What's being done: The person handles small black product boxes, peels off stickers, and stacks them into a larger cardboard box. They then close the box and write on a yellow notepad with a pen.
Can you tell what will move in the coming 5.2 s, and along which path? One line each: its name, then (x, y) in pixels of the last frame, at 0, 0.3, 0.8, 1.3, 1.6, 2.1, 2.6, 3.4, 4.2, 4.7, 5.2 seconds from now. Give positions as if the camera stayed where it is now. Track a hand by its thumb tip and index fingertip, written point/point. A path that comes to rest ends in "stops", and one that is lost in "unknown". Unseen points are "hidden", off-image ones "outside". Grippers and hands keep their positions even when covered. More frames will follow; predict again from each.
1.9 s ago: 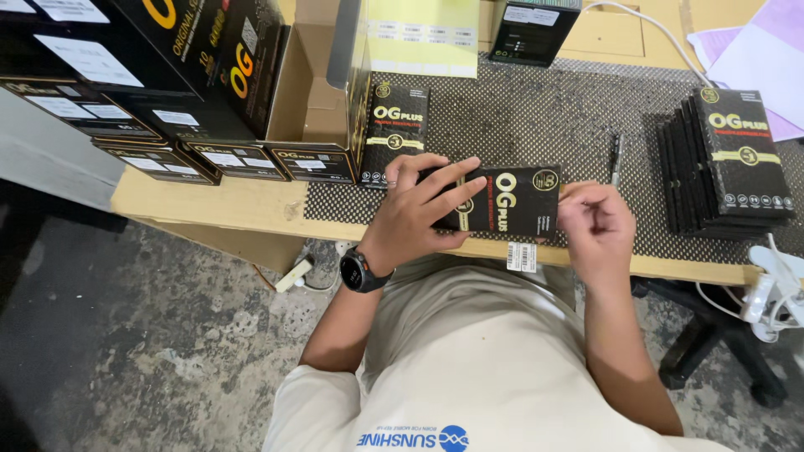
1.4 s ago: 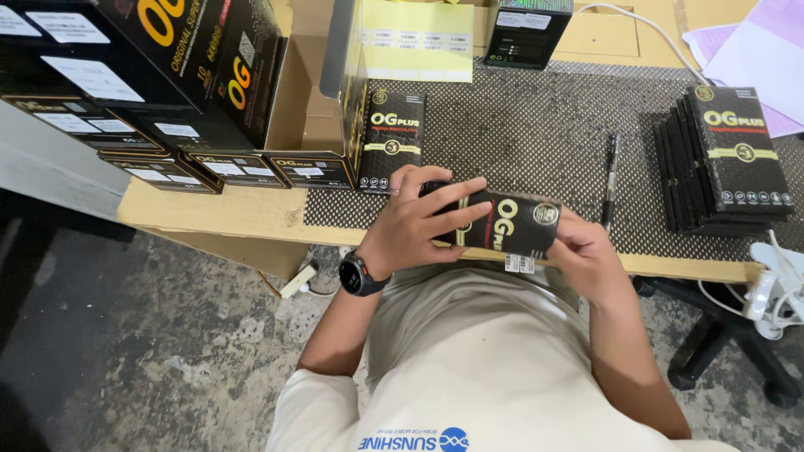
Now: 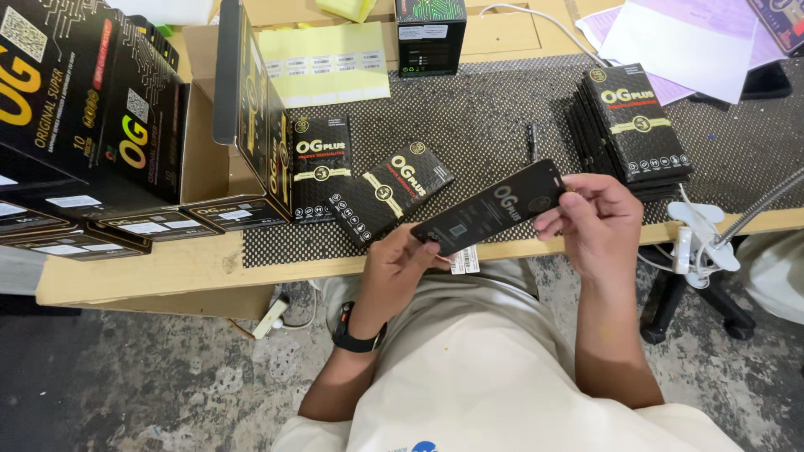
phone screen with printed film and gold back: (490, 210) (484, 198) (486, 184) (449, 173) (457, 191) (454, 204) (458, 212) (462, 227) (468, 238) (471, 242) (471, 248)
left hand: (430, 255)/(442, 241) (451, 265)/(449, 242) (447, 252)/(440, 228) (421, 239)/(413, 219) (414, 246)/(412, 218) (409, 250)/(407, 220) (411, 255)/(412, 228) (406, 251)/(412, 232) (408, 238)/(421, 235) (408, 241)/(421, 238) (411, 241)/(408, 266)
right hand: (566, 202)/(567, 189) (564, 179)/(569, 172) (465, 260)/(464, 257) (518, 307)/(516, 303) (539, 252)/(543, 246) (526, 260)/(526, 253) (534, 232)/(531, 225) (532, 248)/(532, 242) (534, 228)/(534, 228) (545, 214)/(542, 213) (547, 265)/(549, 268)

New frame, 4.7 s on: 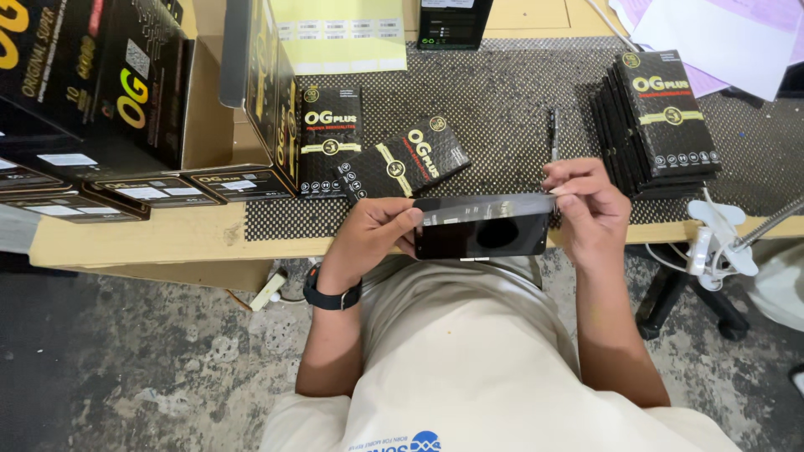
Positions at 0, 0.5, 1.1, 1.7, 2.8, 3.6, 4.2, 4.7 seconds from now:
phone screen with printed film and gold back: (482, 227) (484, 233) (433, 155) (432, 151) (475, 165) (486, 166) (445, 213) (469, 168)
left hand: (417, 221)/(431, 219) (421, 222)/(416, 248) (406, 211)/(402, 200) (403, 212)/(398, 199) (468, 243)/(453, 229) (454, 230)/(436, 187) (417, 180)/(424, 156) (445, 228)/(434, 158)
right hand: (564, 202)/(561, 202) (564, 256)/(566, 259) (459, 279)/(442, 208) (516, 157)/(513, 116) (484, 216)/(475, 219) (500, 221)/(489, 207) (468, 256)/(454, 243) (474, 233)/(470, 208)

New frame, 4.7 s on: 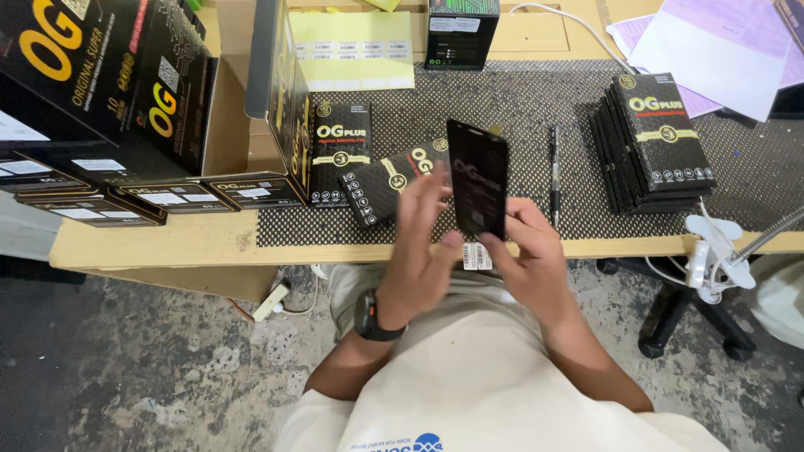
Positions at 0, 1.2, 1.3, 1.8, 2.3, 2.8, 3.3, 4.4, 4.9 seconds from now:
phone screen with printed film and gold back: (477, 180) (494, 235) (493, 232) (497, 234) (498, 231) (463, 208) (432, 196) (452, 204) (462, 215)
small white barcode sticker: (484, 256) (484, 256) (484, 256) (484, 256) (484, 256) (484, 256) (484, 256) (457, 219) (464, 229)
left hand: (455, 235)/(445, 169) (467, 268)/(491, 235) (467, 266)/(492, 243) (473, 267)/(499, 248) (475, 263)/(503, 238) (411, 228)/(453, 200) (438, 248)/(435, 198) (444, 257)/(451, 209) (451, 268)/(452, 216)
right hand: (481, 241)/(478, 218) (532, 242)/(533, 228) (524, 242)/(529, 223) (534, 245)/(536, 227) (533, 237)/(535, 221) (476, 254)/(488, 249) (513, 308)/(490, 283) (452, 220)/(478, 225) (452, 243)/(506, 169)

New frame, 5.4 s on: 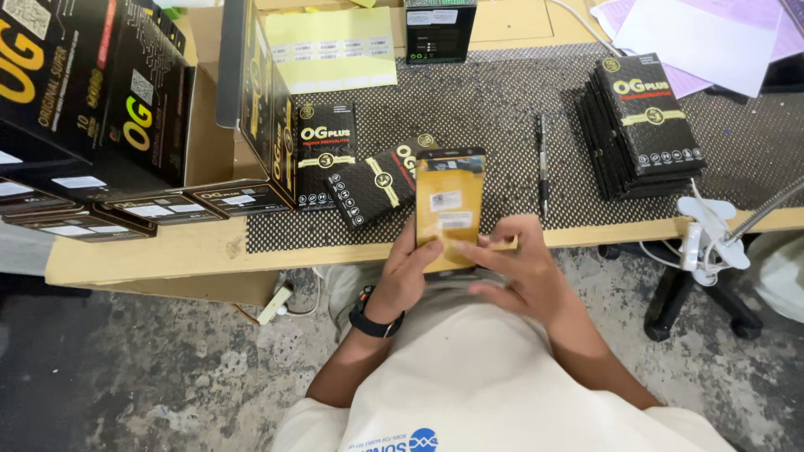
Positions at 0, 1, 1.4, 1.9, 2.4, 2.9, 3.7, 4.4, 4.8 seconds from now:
black OG Plus product sleeve: (383, 181) (383, 181) (403, 179) (458, 187) (493, 193) (471, 190) (509, 222) (529, 240) (528, 230)
phone screen with printed film and gold back: (448, 211) (540, 209) (593, 189) (589, 192) (574, 188) (577, 185) (505, 234) hidden hidden
left hand: (433, 246)/(434, 208) (522, 301)/(532, 201) (439, 214)/(421, 144) (465, 239)/(484, 159) (484, 244)/(494, 165) (483, 234)/(484, 153) (513, 262)/(462, 178) (492, 269)/(460, 220) (454, 254)/(461, 235)
right hand: (469, 297)/(463, 253) (577, 221)/(582, 216) (637, 208)/(629, 212) (635, 206)/(640, 205) (611, 202)/(615, 205) (606, 206)/(611, 203) (508, 306)/(532, 241) (531, 302)/(536, 270) (497, 300)/(514, 260)

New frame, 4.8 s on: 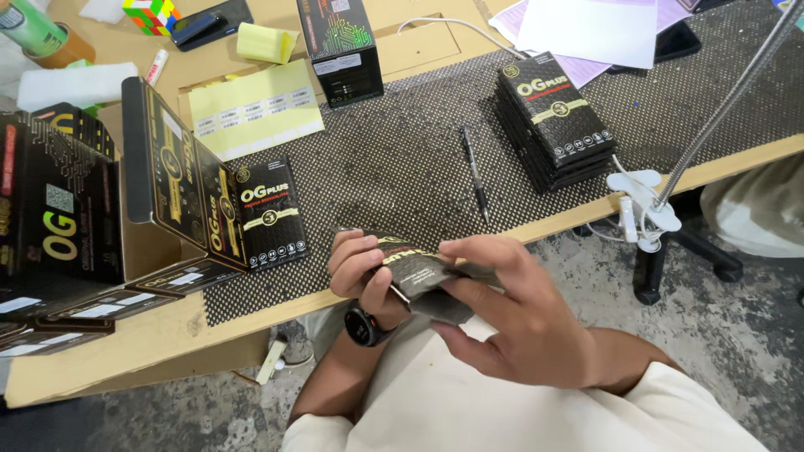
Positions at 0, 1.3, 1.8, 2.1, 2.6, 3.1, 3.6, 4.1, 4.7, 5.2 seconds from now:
black OG Plus product sleeve: (421, 276) (444, 245) (486, 241) (532, 182) (554, 104) (554, 90) (555, 105) stops
black OG Plus product sleeve: (268, 212) (268, 212) (268, 212) (268, 212) (313, 213) (326, 218) (353, 226) (374, 248) (372, 246) (296, 225)
phone screen with printed film and gold back: hidden hidden hidden hidden hidden hidden hidden hidden (460, 216) (472, 196)
left hand: (389, 296)/(387, 279) (462, 255)/(397, 211) (465, 237)/(454, 189) (383, 232)/(378, 205) (350, 249)/(339, 224) (351, 242)/(300, 219) (366, 262)/(317, 217) (374, 284)/(341, 232) (375, 284)/(336, 230) (357, 258)/(331, 229)
right hand: (437, 332)/(444, 290) (468, 274)/(458, 246) (529, 205)/(551, 147) (549, 212)/(574, 158) (557, 93)/(567, 68) (531, 126)/(557, 73) (486, 177)/(477, 169) (441, 223)/(442, 235) (478, 215)/(486, 228) (518, 199)/(504, 161)

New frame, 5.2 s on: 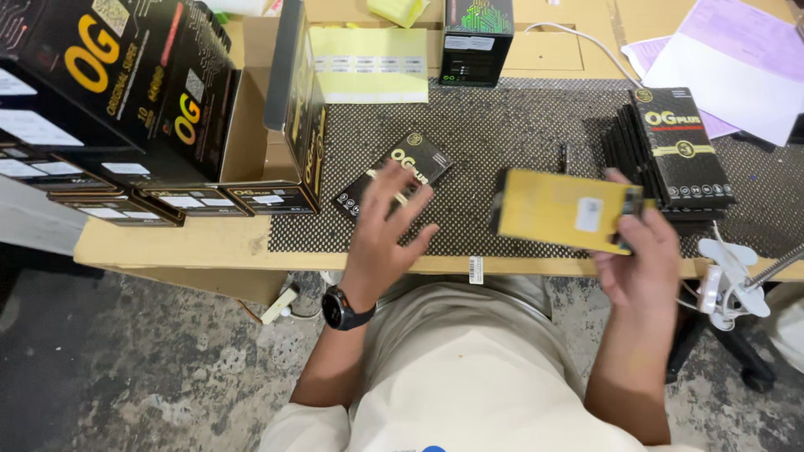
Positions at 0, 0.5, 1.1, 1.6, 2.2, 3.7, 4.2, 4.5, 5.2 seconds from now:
phone screen with printed film and gold back: (565, 211) (523, 234) (511, 212) (514, 208) (520, 244) (521, 260) (526, 231) (521, 234) (514, 284)
left hand: (439, 232)/(431, 196) (464, 258)/(475, 246) (484, 286)/(476, 269) (481, 286)/(468, 269) (463, 307)/(466, 271) (457, 302)/(471, 266) (473, 287)/(474, 248) (469, 290)/(473, 246) (444, 323)/(475, 289)
right hand: (618, 228)/(611, 187) (606, 232)/(580, 200) (587, 194)/(584, 195) (489, 327)/(487, 329) (618, 330)/(611, 320) (618, 297)/(626, 274) (523, 347)/(495, 321) (553, 328)/(568, 262) (603, 306)/(600, 303)

